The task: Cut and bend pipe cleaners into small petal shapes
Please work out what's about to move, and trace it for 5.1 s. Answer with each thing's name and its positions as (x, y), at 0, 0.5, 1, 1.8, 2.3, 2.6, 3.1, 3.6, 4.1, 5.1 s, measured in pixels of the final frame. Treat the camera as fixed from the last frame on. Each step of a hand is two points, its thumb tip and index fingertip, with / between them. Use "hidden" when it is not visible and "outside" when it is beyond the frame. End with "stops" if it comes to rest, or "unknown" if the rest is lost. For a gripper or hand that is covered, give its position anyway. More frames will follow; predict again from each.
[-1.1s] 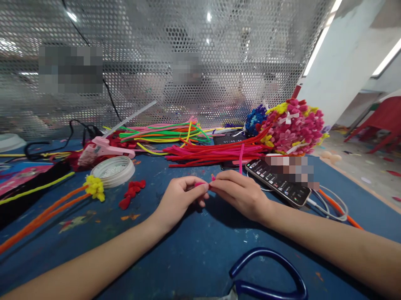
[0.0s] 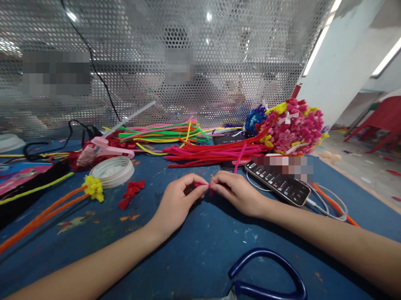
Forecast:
pink pipe cleaner: (237, 169) (219, 190) (220, 188) (207, 183) (210, 206) (212, 210) (210, 201) (212, 195) (211, 201) (218, 203)
left hand: (209, 187)/(208, 189) (210, 186)/(210, 189) (210, 186)/(209, 188) (203, 177)/(202, 180) (211, 191)/(210, 185) (212, 192)/(205, 184) (205, 182)/(196, 181) (210, 185)/(204, 177) (206, 182)/(191, 179) (211, 190)/(194, 183)
right hand: (211, 186)/(213, 194) (214, 194)/(213, 194) (211, 195)/(213, 192) (209, 193)/(206, 190) (210, 189)/(211, 189) (210, 189)/(212, 191) (215, 186)/(217, 190) (213, 187)/(212, 181) (215, 189)/(208, 191) (214, 188)/(216, 193)

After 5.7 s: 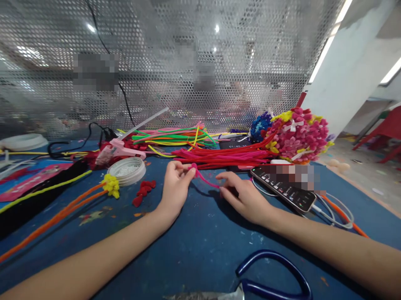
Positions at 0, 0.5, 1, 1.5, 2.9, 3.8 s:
pink pipe cleaner: (213, 185) (219, 189) (218, 185) (220, 182) (213, 202) (242, 168)
left hand: (197, 170)/(183, 169) (199, 170)/(183, 168) (212, 187)/(199, 180) (208, 176)/(198, 173) (218, 186)/(207, 179) (229, 198)/(211, 184)
right hand: (221, 192)/(213, 184) (219, 205)/(219, 213) (224, 191)/(232, 204) (224, 185)/(226, 171) (223, 188)/(215, 184) (269, 134)/(262, 136)

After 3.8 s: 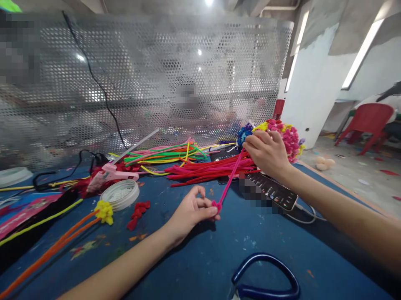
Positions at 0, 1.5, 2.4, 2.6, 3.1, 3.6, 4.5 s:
pink pipe cleaner: (230, 179) (245, 185) (216, 206) (209, 206) (212, 208) (246, 175) (218, 222)
left hand: (220, 209)/(204, 198) (209, 207)/(208, 211) (214, 209)/(216, 217) (210, 205)/(207, 220) (212, 210)/(213, 215) (208, 196)/(213, 203) (214, 231)/(207, 243)
right hand: (249, 146)/(245, 148) (215, 206)/(210, 209) (217, 209)/(212, 204) (215, 207)/(213, 212) (221, 212)/(224, 220) (223, 211)/(231, 218) (224, 226)/(232, 235)

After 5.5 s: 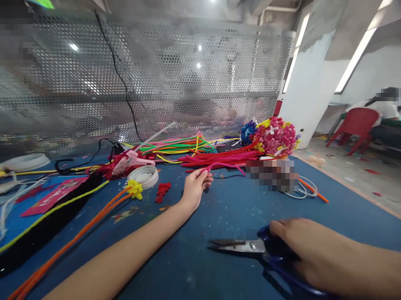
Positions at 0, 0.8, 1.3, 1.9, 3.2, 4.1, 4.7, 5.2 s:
pink pipe cleaner: (224, 166) (241, 177) (235, 191) (235, 191) (235, 191) (235, 191) (241, 192) (223, 169)
blue-handled scissors: (269, 253) (245, 194) (259, 187) (274, 180) (279, 214) stops
small pink pipe cleaner petal: hidden hidden (217, 181) (218, 183) (172, 194) stops
left hand: (211, 172)/(210, 173) (219, 181)/(217, 183) (219, 181)/(217, 183) (220, 184)/(219, 184) (217, 171)/(216, 172) (295, 228)/(290, 222) (243, 191)/(243, 195) (224, 171)/(224, 173)
right hand: (301, 261)/(280, 251) (228, 182)/(250, 208) unknown

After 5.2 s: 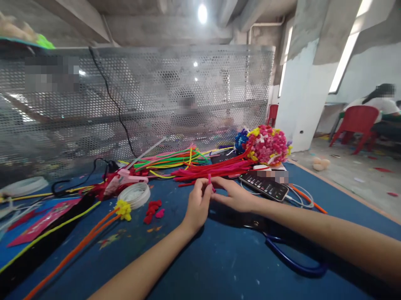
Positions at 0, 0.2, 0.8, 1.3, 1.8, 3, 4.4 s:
pink pipe cleaner: (211, 183) (205, 184) (212, 185) (212, 186) (214, 187) (220, 195) (215, 186)
right hand: (212, 197)/(205, 186) (209, 189)/(203, 184) (216, 186)/(214, 189) (217, 186)/(216, 189) (216, 187)/(216, 189) (215, 188)/(216, 190) (216, 186)/(214, 187)

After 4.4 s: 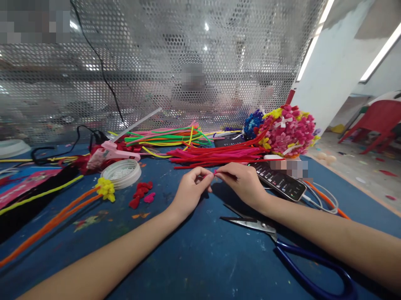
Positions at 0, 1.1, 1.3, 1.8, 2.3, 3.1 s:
pink pipe cleaner: (217, 175) (221, 177) (217, 176) (210, 173) (227, 196) (229, 200)
right hand: (218, 175)/(214, 176) (213, 181)/(218, 181) (214, 177)/(224, 181) (213, 179)/(213, 181) (216, 175)/(218, 179) (214, 178)/(217, 181)

